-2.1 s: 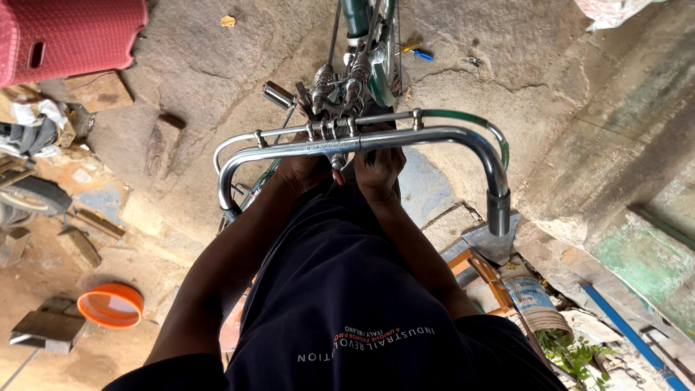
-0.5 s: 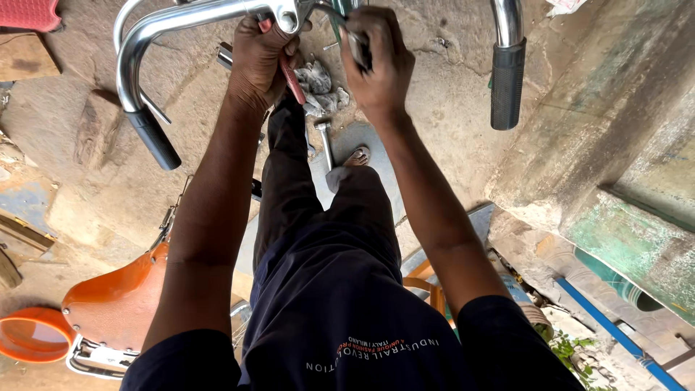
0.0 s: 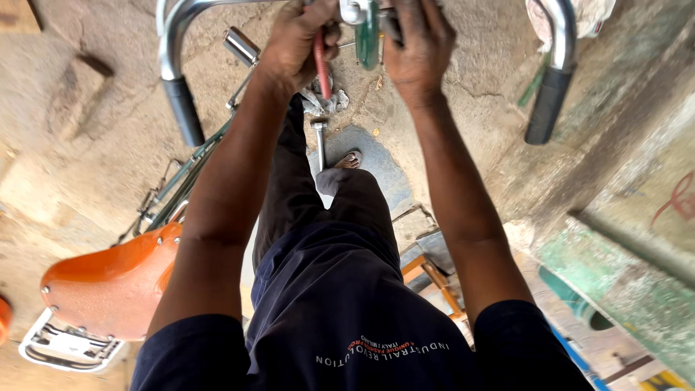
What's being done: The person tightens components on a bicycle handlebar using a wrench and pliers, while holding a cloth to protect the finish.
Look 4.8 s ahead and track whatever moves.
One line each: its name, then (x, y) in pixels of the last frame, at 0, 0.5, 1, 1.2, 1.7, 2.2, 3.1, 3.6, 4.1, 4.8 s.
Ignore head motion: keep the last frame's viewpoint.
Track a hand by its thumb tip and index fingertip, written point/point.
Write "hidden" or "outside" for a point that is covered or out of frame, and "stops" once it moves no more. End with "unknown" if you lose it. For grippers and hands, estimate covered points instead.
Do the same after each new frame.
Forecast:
red-handled pliers: (321, 56) (338, 59) (338, 57) (341, 63) (340, 73) (347, 73) (329, 42) (328, 40) (323, 55) (324, 57)
steel pliers with bare metal handles: (392, 28) (428, 25) (431, 17) (423, 22) (412, 50) (417, 83) outside outside outside outside
left hand: (334, 1)/(333, 12) (365, 10)/(370, 13) (366, 9)/(364, 15) (363, 11)/(364, 20) (360, 27)/(356, 23) (362, 36)/(367, 20) (336, 45)/(336, 45) (342, 40)/(342, 31) (331, 56)/(333, 50) (330, 60)/(332, 53)
right hand: (386, 5)/outside (412, 1)/outside (412, 5)/(419, 3) (399, 2)/(405, 8) (400, 38)/(409, 25) (405, 41)/(412, 33) outside/(403, 3) outside outside outside/(377, 0)

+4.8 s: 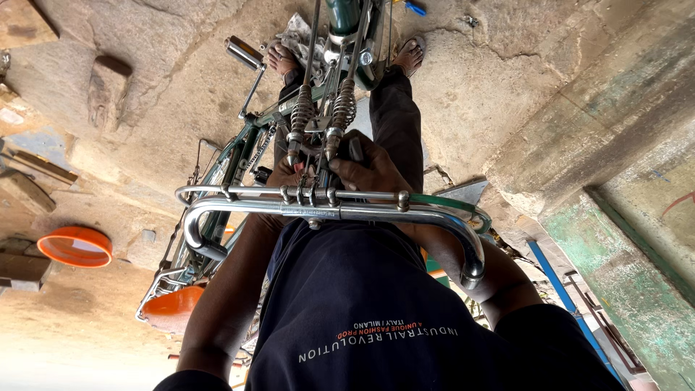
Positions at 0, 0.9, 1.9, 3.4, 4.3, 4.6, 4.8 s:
red-handled pliers: (299, 167) (299, 163) (305, 170) (311, 181) (305, 168) (312, 174) (311, 172)
left hand: (304, 169)/(306, 162) (303, 166)/(308, 157) (306, 165)/(319, 157) (298, 146)/(302, 145) (287, 133)/(298, 130) (297, 151)/(300, 142) (297, 143)/(301, 143)
right hand: (334, 165)/(334, 160) (329, 160)/(329, 150) (334, 168)/(340, 151) (341, 150)/(344, 140) (340, 153)/(342, 127) stops

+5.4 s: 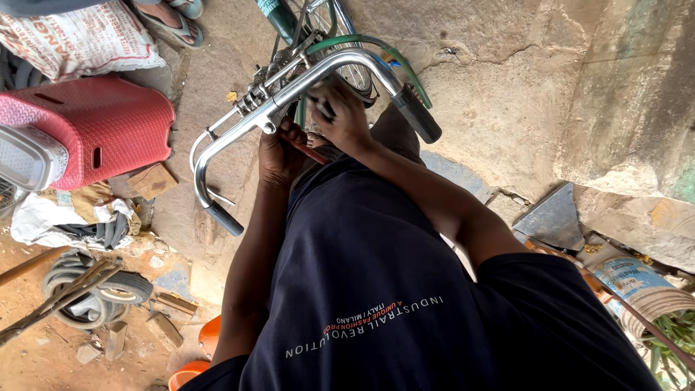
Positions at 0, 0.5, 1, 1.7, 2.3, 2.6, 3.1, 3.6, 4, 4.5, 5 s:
steel pliers with bare metal handles: (325, 109) (328, 118) (322, 120) (314, 117) (316, 116) (312, 110) stops
left hand: (276, 118)/(282, 123) (282, 126)/(281, 119) (286, 130)/(281, 122) (275, 112)/(281, 116) (274, 111)/(282, 115) (274, 113)/(281, 117) stops
right hand: (309, 103)/(312, 94) (319, 109)/(323, 104) (308, 110)/(312, 105) (300, 108)/(303, 104) (299, 106)/(304, 105) (296, 105)/(297, 91) (293, 105)/(291, 96) (293, 106)/(292, 103) (296, 113)/(295, 99) (297, 109)/(297, 100) (295, 111)/(293, 97)

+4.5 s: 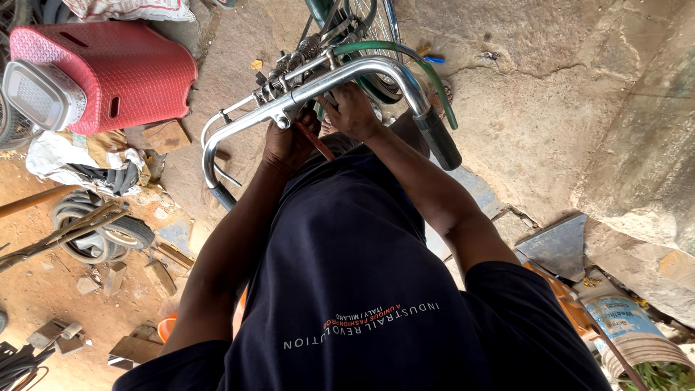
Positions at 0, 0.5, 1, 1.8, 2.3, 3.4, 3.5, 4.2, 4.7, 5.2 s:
red-handled pliers: (309, 136) (308, 136) (308, 138) (313, 138) (314, 140) (321, 144) (318, 147) (334, 150) stops
steel pliers with bare metal handles: (331, 100) (329, 101) (326, 100) (337, 103) (337, 109) (352, 106) (355, 107) (382, 101) (375, 104) (372, 108)
left hand: (295, 103)/(301, 110) (292, 102)/(301, 104) (292, 106)/(298, 113) (298, 106)/(302, 109) (299, 105)/(306, 106) (309, 120)/(310, 117) (307, 121)/(307, 121) (331, 110)/(336, 105) (335, 108)/(337, 104) (333, 114)/(334, 116)
right hand: (317, 97)/(319, 89) (315, 100)/(315, 84) (313, 99)/(316, 88) (318, 101)/(323, 85) (321, 104)/(324, 94) (329, 106)/(335, 106) (332, 110)/(339, 112) (357, 92)/(361, 85) (359, 100)/(361, 86) (355, 106)/(367, 89)

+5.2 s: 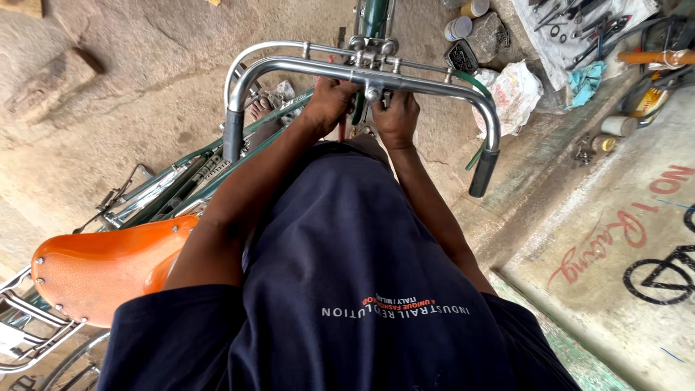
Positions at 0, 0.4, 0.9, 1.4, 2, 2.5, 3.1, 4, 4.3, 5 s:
red-handled pliers: (342, 114) (342, 112) (342, 112) (339, 119) (334, 121) (328, 136) (335, 152) (337, 150) (336, 131) (343, 134)
steel pliers with bare metal handles: (386, 100) (384, 102) (389, 102) (406, 153) (398, 138) (390, 143) (393, 139) (396, 152) (397, 143) (408, 135)
left hand: (361, 84)/(359, 86) (358, 81)/(353, 85) (353, 85)/(352, 86) (351, 92)/(347, 91) (344, 99)/(344, 93) (338, 106)/(340, 105) (367, 129)/(354, 126) (358, 119)/(349, 122) (349, 112)/(344, 109) (356, 95)/(349, 97)
right hand: (372, 89)/(391, 82) (379, 89)/(389, 78) (378, 92)/(385, 80) (403, 107)/(396, 109) (391, 154)/(401, 145) (395, 156)/(381, 140) (404, 154)/(381, 153) (390, 179)/(380, 166) (403, 162)/(385, 153) (419, 143)/(395, 141)

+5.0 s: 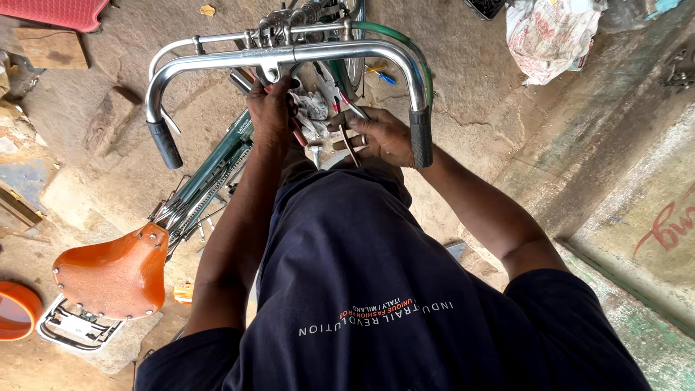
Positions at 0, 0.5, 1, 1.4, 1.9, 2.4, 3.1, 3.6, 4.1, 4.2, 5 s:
red-handled pliers: (289, 122) (286, 117) (288, 115) (293, 103) (289, 104) (293, 95) (291, 92) (290, 92) (273, 80) (271, 77) (261, 106)
steel pliers with bare metal handles: (341, 109) (335, 101) (340, 105) (330, 99) (330, 99) (325, 97) (320, 93) (315, 92) (314, 93) (314, 90) (326, 103)
left hand: (288, 77)/(285, 80) (285, 73)/(284, 69) (278, 71)/(277, 67) (279, 59)/(281, 56) (280, 56)/(281, 51) (276, 52)/(280, 49) (274, 52)/(271, 52) (278, 57)/(276, 58) (283, 59)/(285, 56) (282, 62)/(283, 57) (276, 90)/(279, 105)
right hand: (350, 117)/(333, 118) (356, 106)/(344, 125) (353, 112)/(337, 121) (348, 106)/(324, 114) (350, 102)/(328, 114) (346, 100)/(325, 116) (338, 101)/(324, 115) (331, 95)/(322, 116) (324, 104)/(304, 112) (325, 100)/(310, 114) (333, 129)/(313, 115)

